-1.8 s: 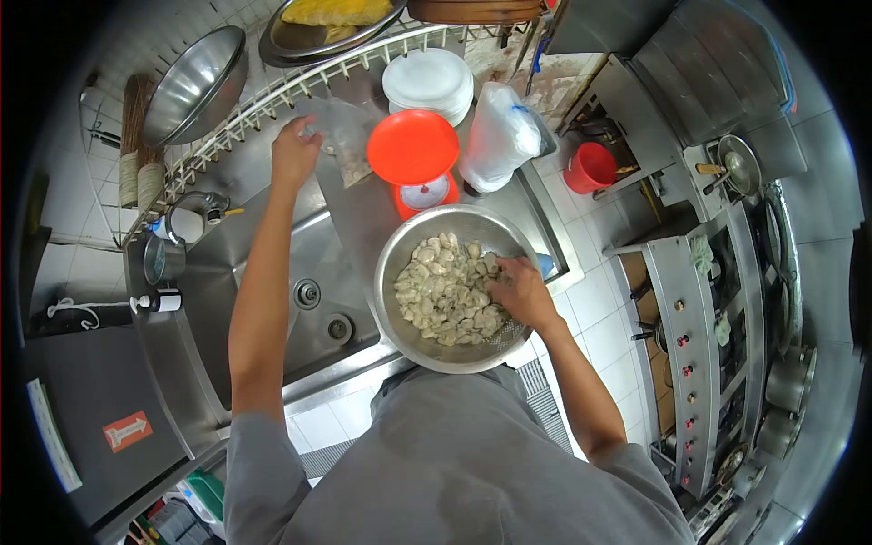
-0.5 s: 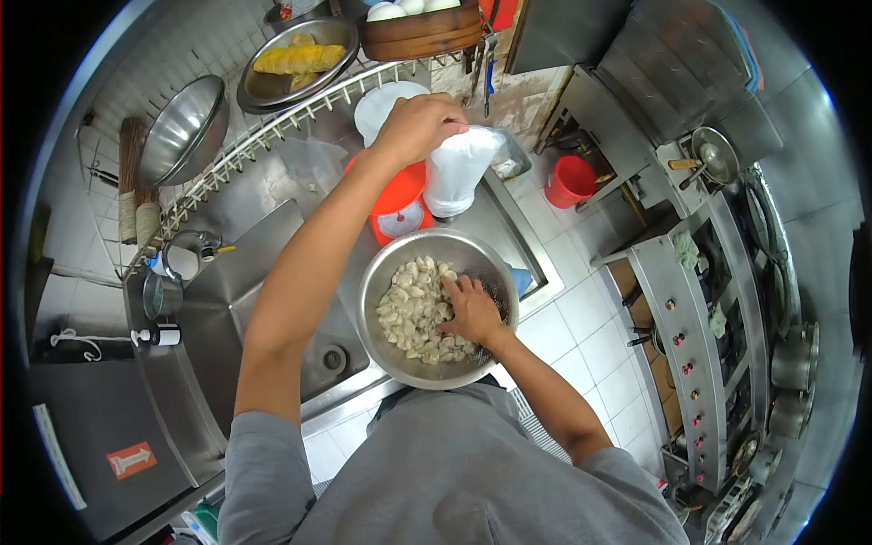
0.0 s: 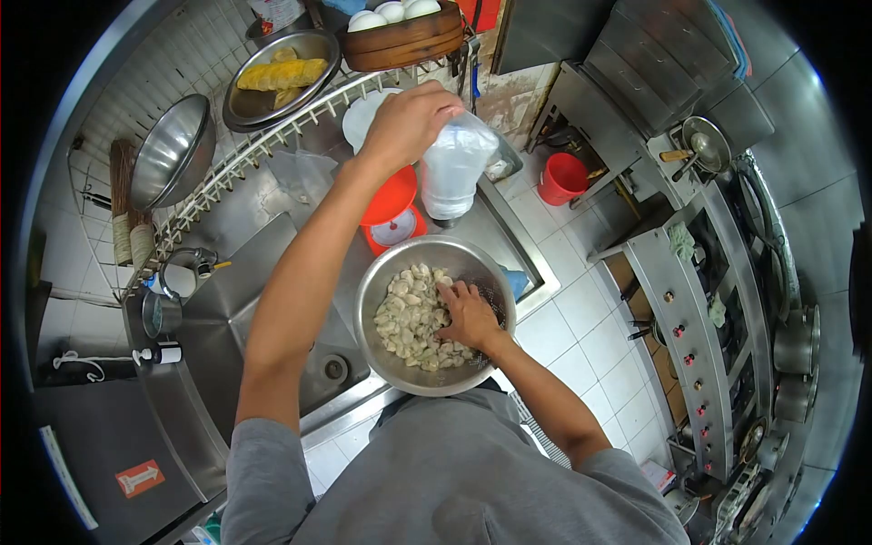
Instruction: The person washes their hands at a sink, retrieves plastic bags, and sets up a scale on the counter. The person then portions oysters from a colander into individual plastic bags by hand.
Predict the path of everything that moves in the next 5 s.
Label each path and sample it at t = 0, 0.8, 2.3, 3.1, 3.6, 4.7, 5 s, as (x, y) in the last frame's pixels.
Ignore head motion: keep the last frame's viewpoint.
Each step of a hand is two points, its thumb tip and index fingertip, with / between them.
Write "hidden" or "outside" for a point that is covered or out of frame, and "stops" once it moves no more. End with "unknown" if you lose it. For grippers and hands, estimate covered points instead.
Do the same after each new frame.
clear plastic bag: (458, 153) (472, 91) (327, 199) (286, 322) (301, 344) (321, 278) (342, 254)
left hand: (456, 109)/(455, 103) (487, 28)/(484, 23) (312, 184)/(311, 180) (301, 327)/(286, 314) (303, 356)/(309, 344) (317, 301)/(309, 264) (364, 291)/(364, 249)
right hand: (441, 336)/(442, 284) (441, 336)/(441, 285) (430, 341)/(428, 305) (419, 347)/(413, 294) (423, 341)/(409, 307) (423, 321)/(417, 301) (442, 323)/(429, 301)

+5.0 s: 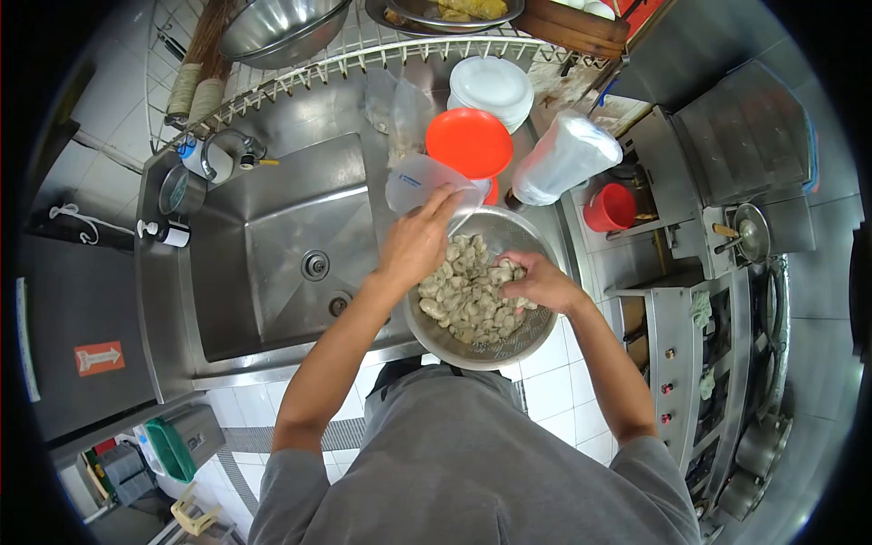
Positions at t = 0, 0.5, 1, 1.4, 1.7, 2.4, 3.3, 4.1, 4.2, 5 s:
clear plastic bag: (431, 191) (422, 227) (403, 209) (402, 204) (404, 213) (382, 187) (508, 121) (512, 124) (506, 122) (402, 152)
left hand: (437, 236)/(456, 195) (418, 247)/(428, 196) (391, 226)/(397, 175) (388, 228)/(391, 181) (396, 238)/(400, 191) (377, 208)/(379, 155) (483, 117)/(482, 89) (479, 115)/(489, 97) (469, 114)/(480, 96) (384, 147)/(386, 127)
right hand: (503, 295)/(493, 270) (432, 223)/(421, 208) (482, 249)/(479, 212) (474, 309)/(470, 281) (497, 277)/(494, 264) (460, 215)/(451, 193) (497, 315)/(497, 291) (517, 289)/(508, 277) (519, 284)/(511, 272) (504, 286)/(509, 249)

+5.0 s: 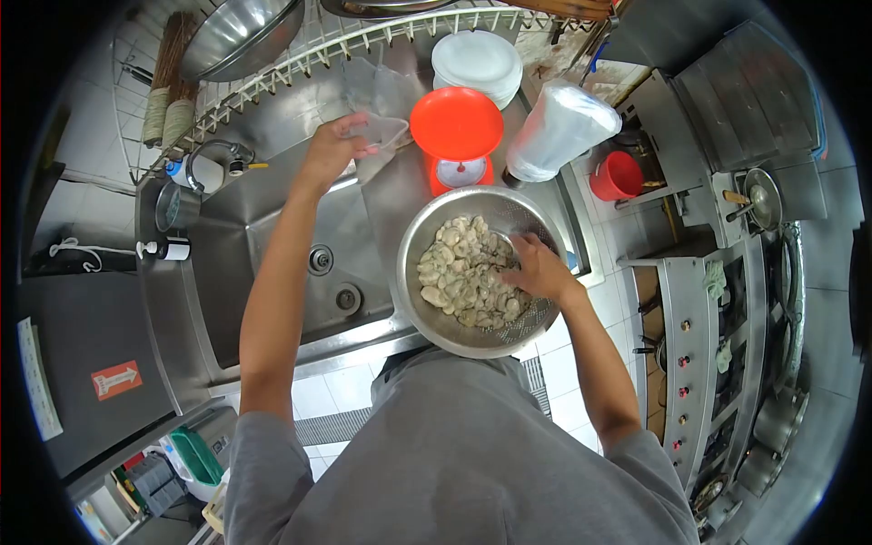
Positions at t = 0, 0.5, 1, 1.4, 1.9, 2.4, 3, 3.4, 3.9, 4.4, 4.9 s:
clear plastic bag: (377, 144) (399, 148) stops
clear plastic bag: hidden hidden hidden hidden hidden hidden (577, 126) (585, 113) (595, 88) (677, 79) (449, 120)
left hand: (365, 139)/(366, 117) (355, 148)/(355, 127) (447, 171)/(451, 144) (387, 222)/(386, 201) (394, 221)/(392, 200) (409, 254)/(404, 229) (573, 92)/(570, 84) (593, 74)/(590, 66) (613, 46)/(604, 39) (621, 113)/(641, 105) (452, 162)/(454, 119)
right hand: (506, 270)/(508, 230) (490, 284)/(485, 260) (523, 296)/(513, 271) (506, 285)/(503, 267) (503, 250)/(504, 236) (456, 317)/(437, 270) (458, 308)/(432, 268) (454, 307)/(435, 274) (442, 297)/(433, 273) (445, 303)/(438, 269) (451, 303)/(427, 262)

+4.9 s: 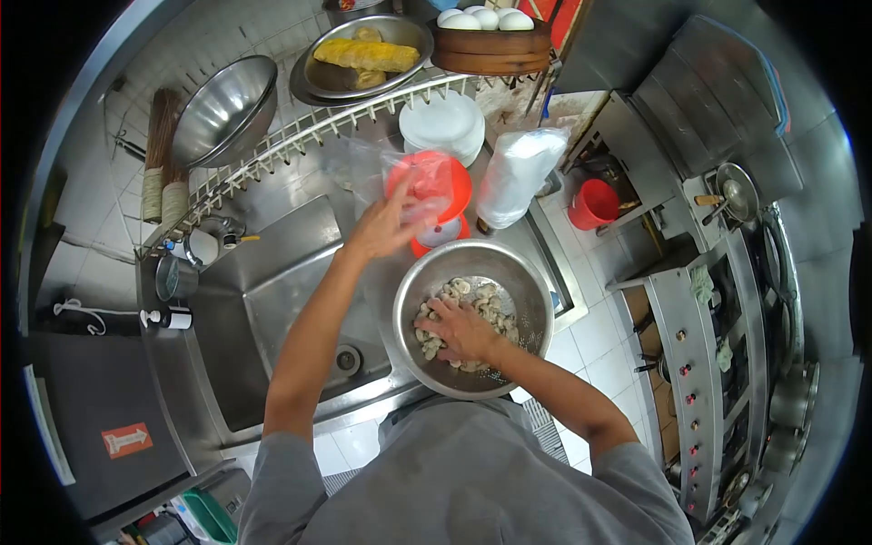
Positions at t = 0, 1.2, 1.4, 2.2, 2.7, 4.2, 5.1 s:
clear plastic bag: (420, 188) (369, 251) (383, 245) (375, 270) (353, 280) (358, 279) (427, 178)
pile of shucked oysters: (466, 320) (463, 328) (464, 327) (449, 340) (453, 328) (462, 329) (462, 329)
left hand: (427, 227)/(424, 186) (364, 273)/(375, 252) (387, 271)/(401, 244) (365, 297)/(353, 248) (350, 299)/(335, 256) (357, 296)/(338, 248) (419, 173)/(403, 153)
right hand: (443, 356)/(417, 321) (476, 320)/(471, 303) (488, 316)/(483, 297) (373, 272)/(368, 256) (470, 341)/(462, 308) (420, 267)/(406, 260) (501, 339)/(498, 333)

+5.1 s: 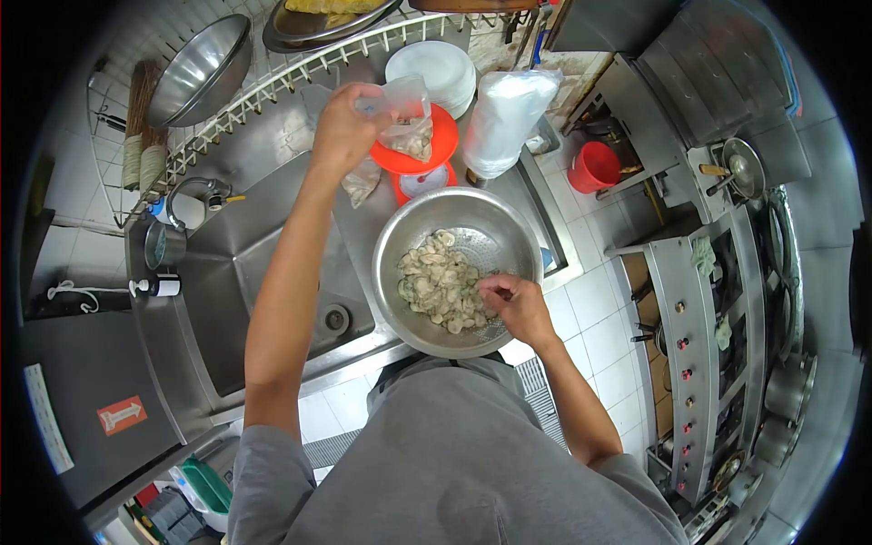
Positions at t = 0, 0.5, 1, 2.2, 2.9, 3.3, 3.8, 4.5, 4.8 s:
clear plastic bag: (405, 121) (402, 129) (388, 132) (395, 135) (394, 130) stops
left hand: (395, 116)/(380, 98) (374, 119)/(364, 111) (379, 135)/(372, 93) (385, 137)/(380, 114) (383, 125)/(372, 98) (381, 126)/(372, 95) (389, 134)/(366, 93) (387, 154)/(337, 114) (384, 156)/(336, 113)
right hand: (485, 294)/(483, 288) (488, 288)/(481, 278) (388, 131)/(390, 124) (397, 135)/(401, 130) (394, 125)/(397, 121) (420, 109)/(405, 98) (489, 270)/(479, 257) (480, 313)/(475, 299) (480, 322)/(475, 307)

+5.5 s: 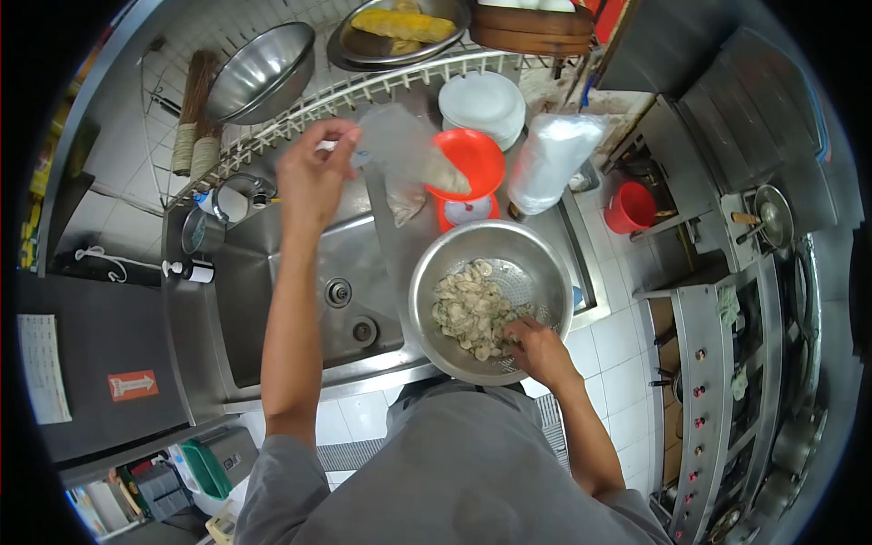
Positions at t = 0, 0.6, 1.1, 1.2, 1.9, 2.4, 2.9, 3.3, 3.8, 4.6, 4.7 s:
clear plastic bag: (409, 150) (367, 152) (370, 161) stops
clear plastic bag: hidden hidden hidden hidden hidden hidden (561, 149) (572, 121) (627, 169) (451, 177) (445, 177)
left hand: (355, 136)/(353, 132) (356, 165)/(354, 161) (361, 166)/(357, 145) (355, 164)/(346, 142) (425, 304)/(420, 272) (480, 226)/(482, 191) (564, 109)/(559, 100) (578, 42)/(581, 30) (533, 159)/(564, 125) (424, 217)/(439, 186) (438, 202)/(447, 168)
right hand: (516, 350)/(510, 335) (505, 340)/(501, 326) (524, 335)/(517, 312) (513, 338)/(518, 309) (444, 314)/(441, 304) (463, 332)/(494, 286) (456, 347)/(488, 294) (451, 345)/(491, 290) (451, 335)/(487, 280) (481, 324)/(483, 307) (484, 323)/(487, 304)

